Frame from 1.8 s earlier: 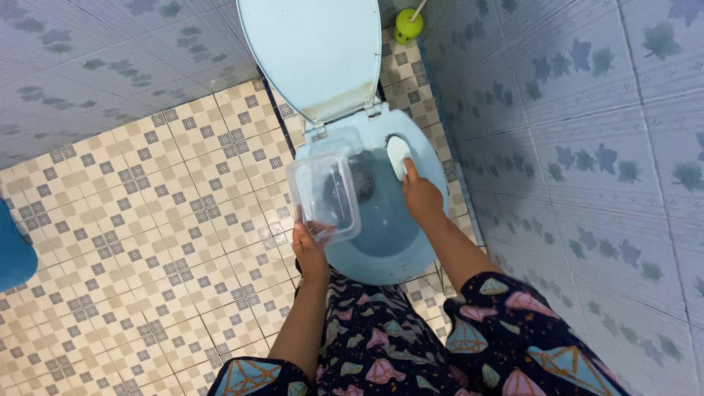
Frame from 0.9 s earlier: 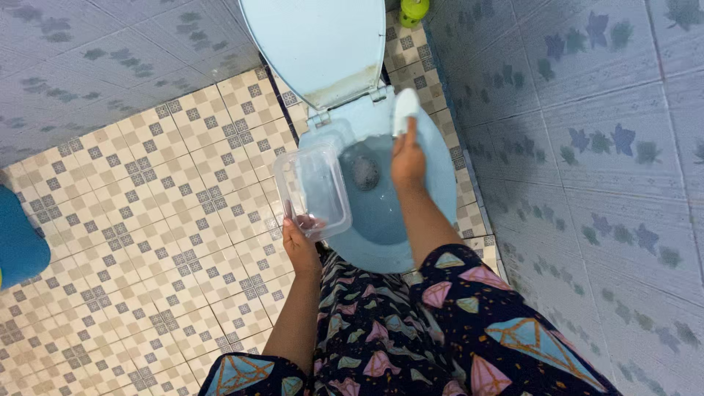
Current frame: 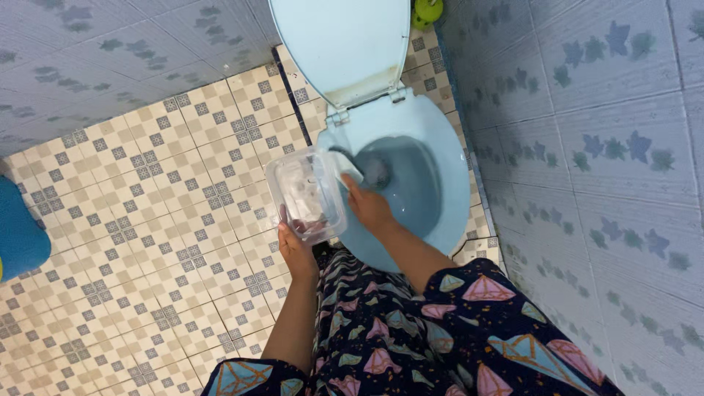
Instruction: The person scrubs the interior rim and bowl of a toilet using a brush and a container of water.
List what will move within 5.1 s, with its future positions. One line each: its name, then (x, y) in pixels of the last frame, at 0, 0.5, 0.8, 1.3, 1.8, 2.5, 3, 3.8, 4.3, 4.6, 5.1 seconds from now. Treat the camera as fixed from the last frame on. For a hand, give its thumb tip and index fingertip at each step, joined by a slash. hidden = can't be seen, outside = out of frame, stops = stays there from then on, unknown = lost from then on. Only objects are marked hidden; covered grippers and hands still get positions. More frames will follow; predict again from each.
clear plastic container: (307, 196) (302, 195) (302, 198) (293, 202) (295, 201) (317, 192) (336, 193) (374, 187) (390, 177) (397, 176) (387, 182)
pale blue scrub brush: (345, 169) (354, 150) (377, 139) (369, 140) (386, 135) (436, 174) (423, 154) (470, 178) (457, 133) (460, 176) (450, 135)
left hand: (281, 225)/(283, 208) (275, 223)/(279, 206) (272, 224)/(275, 206) (264, 229)/(269, 210) (265, 227)/(271, 209) (288, 218)/(292, 199) (307, 219)/(311, 200) (347, 208)/(345, 192) (366, 195)/(363, 182) (371, 194)/(369, 181) (362, 204)/(361, 189)
right hand: (350, 194)/(347, 173) (357, 184)/(361, 162) (381, 165)/(389, 149) (370, 158)/(379, 168) (394, 155)/(407, 155) (439, 192)/(451, 190) (426, 172)/(435, 171) (474, 189)/(475, 199) (462, 144)/(459, 157) (461, 187)/(464, 198) (454, 146)/(454, 152)

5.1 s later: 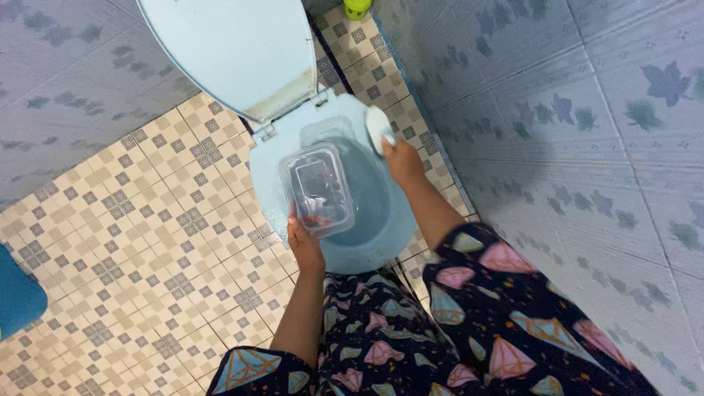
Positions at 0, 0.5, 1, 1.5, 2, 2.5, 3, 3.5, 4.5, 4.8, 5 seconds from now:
clear plastic container: (317, 190) (298, 212) (297, 247) (314, 245) (343, 229) (353, 237) (369, 217) (372, 204) (368, 193) stops
pale blue scrub brush: (380, 130) (387, 133) (401, 200) (403, 216) (392, 182) (370, 143) (387, 126) (409, 157) (398, 141) (360, 101) (357, 102)
left hand: (291, 218)/(294, 201) (270, 240)/(274, 220) (269, 277)/(273, 254) (288, 273)/(292, 252) (334, 262)/(328, 246) (349, 271)/(342, 254) (360, 250)/(353, 233) (365, 238)/(363, 224) (360, 226)/(369, 214) (360, 225)/(355, 213) (359, 225)/(352, 213)
right hand: (383, 140)/(390, 145) (391, 147)/(404, 154) (405, 212)/(416, 218) (408, 231)/(423, 234) (409, 191)/(416, 181) (384, 152)/(399, 147) (398, 136)/(413, 135) (422, 166)/(423, 176) (411, 149)/(420, 157) (370, 105)/(384, 106) (368, 108)/(379, 110)

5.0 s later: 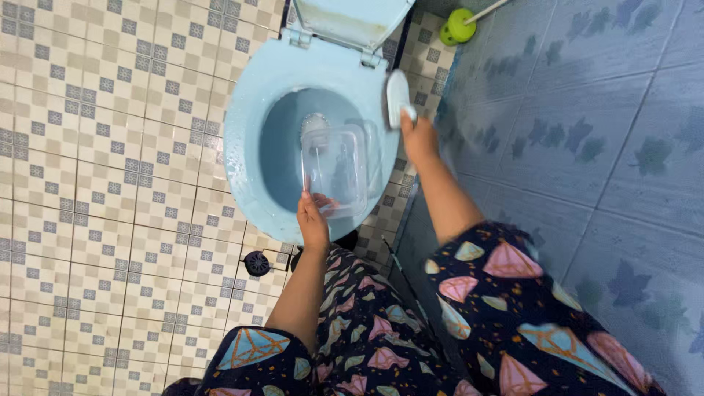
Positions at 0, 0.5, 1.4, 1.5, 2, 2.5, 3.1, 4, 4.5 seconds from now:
clear plastic container: (334, 173) (325, 181) (310, 178) (307, 177) (300, 186) (311, 191) (321, 164) (311, 171) (293, 178)
pale blue scrub brush: (398, 99) (380, 104) (357, 172) (334, 210) (350, 175) (358, 124) (314, 163) (375, 199) (388, 162)
left hand: (306, 196)/(308, 182) (293, 204)/(300, 190) (280, 204)/(293, 193) (277, 203)/(295, 196) (270, 213)/(285, 204) (281, 215)/(290, 204) (290, 192)/(293, 175) (278, 196)/(284, 180) (262, 207)/(274, 193)
right hand: (402, 112)/(407, 123) (381, 122)/(395, 131) (353, 191)/(366, 197) (344, 216)/(358, 221) (351, 194)/(366, 200) (362, 141)/(378, 146) (324, 187)/(339, 178) (378, 221)/(382, 219) (391, 179)/(400, 185)

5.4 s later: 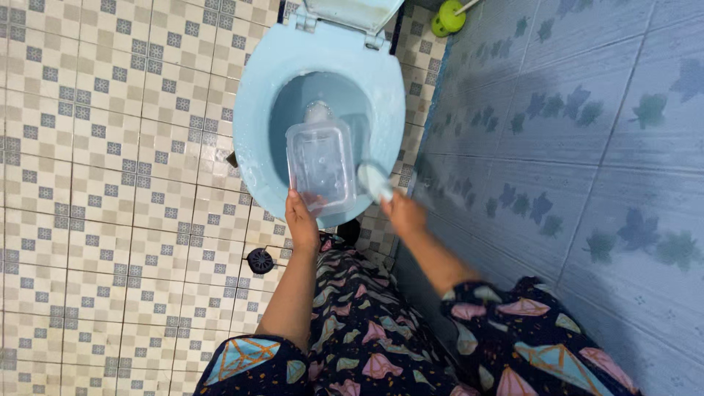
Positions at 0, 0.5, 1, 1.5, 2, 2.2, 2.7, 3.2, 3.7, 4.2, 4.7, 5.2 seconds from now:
clear plastic container: (321, 168) (321, 162) (302, 155) (276, 162) (260, 170) (243, 168) (217, 185) (219, 197) (228, 191) (230, 187) (214, 201) (191, 234)
pale blue scrub brush: (374, 183) (387, 109) (312, 30) (320, 75) (285, 54) (262, 64) (260, 43) (290, 169) (287, 165) (289, 174) (295, 185) (231, 143)
left hand: (292, 193)/(302, 183) (293, 187)/(300, 175) (275, 186)/(280, 170) (250, 195)/(251, 179) (235, 203)/(245, 188) (217, 203)/(222, 186) (190, 218)/(209, 206) (191, 231)/(199, 212) (197, 224)/(209, 208) (199, 218)/(208, 201) (182, 235)/(189, 214) (164, 269)/(168, 246)
right hand: (382, 199)/(390, 191) (395, 125)/(408, 131) (323, 47)/(340, 45) (325, 94)/(338, 100) (293, 70)/(310, 74) (270, 84)/(286, 85) (268, 66)/(286, 68) (296, 176)/(299, 187) (298, 161)/(301, 179) (298, 175)/(295, 184) (299, 194)/(312, 199) (237, 165)/(253, 161)

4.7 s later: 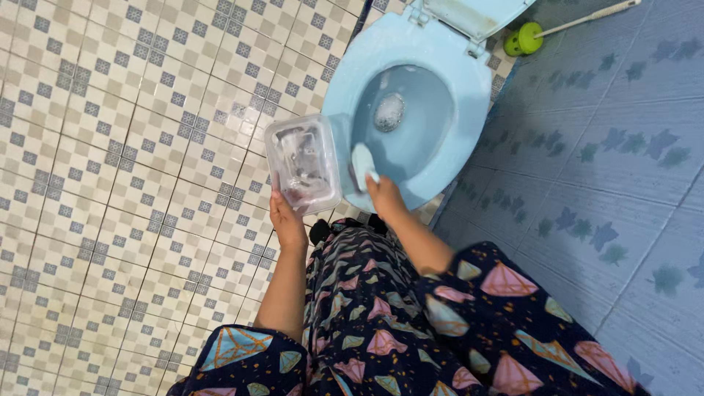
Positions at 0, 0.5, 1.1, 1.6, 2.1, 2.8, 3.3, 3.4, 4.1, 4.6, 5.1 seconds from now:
clear plastic container: (304, 165) (276, 191) (285, 196) (276, 201) (266, 203) (281, 192) (279, 185) (281, 185) (286, 183) (288, 189) (281, 193)
pale blue scrub brush: (363, 166) (319, 115) (326, 132) (333, 160) (329, 178) (322, 163) (326, 134) (336, 173) (367, 175) (364, 163) (358, 202)
left hand: (273, 191)/(275, 173) (248, 219)/(250, 199) (256, 223)/(261, 206) (248, 230)/(252, 210) (240, 232)/(244, 212) (256, 223)/(262, 207) (256, 218)/(259, 200) (258, 217)/(262, 199) (261, 215)/(263, 196) (265, 222)/(265, 203) (253, 226)/(257, 206)
right hand: (367, 176)/(374, 183) (321, 136)/(333, 135) (331, 152)/(343, 154) (338, 171)/(352, 172) (333, 187)/(346, 182) (332, 168)/(347, 162) (333, 146)/(351, 146) (341, 189)/(357, 184) (370, 185)/(380, 194) (372, 181)/(376, 177) (367, 221)/(378, 210)

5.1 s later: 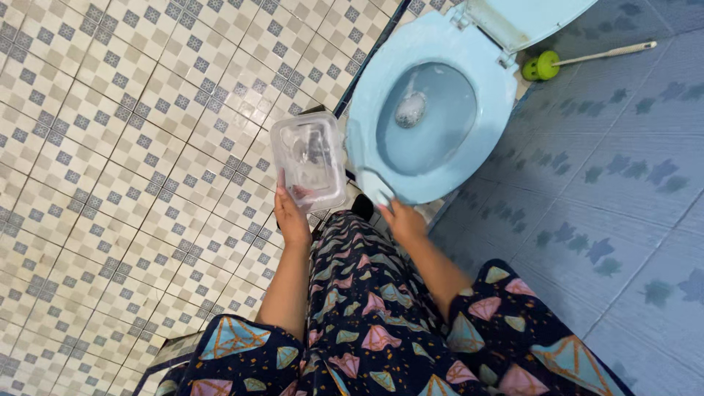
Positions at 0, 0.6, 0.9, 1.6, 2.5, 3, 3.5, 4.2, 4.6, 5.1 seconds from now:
clear plastic container: (309, 162) (293, 177) (297, 183) (316, 194) (320, 192) (333, 188) (328, 185) (331, 187) stops
pale blue scrub brush: (375, 188) (371, 194) (343, 153) (363, 182) (387, 195) (404, 199) (389, 174) (414, 197) (357, 155) (375, 171)
left hand: (278, 188)/(282, 171) (263, 204)/(269, 186) (267, 209)/(271, 189) (283, 215)/(289, 196) (288, 212)/(294, 193) (299, 207)/(304, 188) (296, 209)/(299, 190) (301, 207)/(303, 189) stops
right hand: (381, 207)/(392, 199) (370, 217)/(384, 214) (339, 182)/(350, 182) (359, 206)/(372, 203) (391, 214)/(397, 219) (407, 213)/(413, 221) (395, 189)/(402, 204) (419, 210)/(427, 215) (363, 169)/(375, 175) (379, 186)/(386, 194)

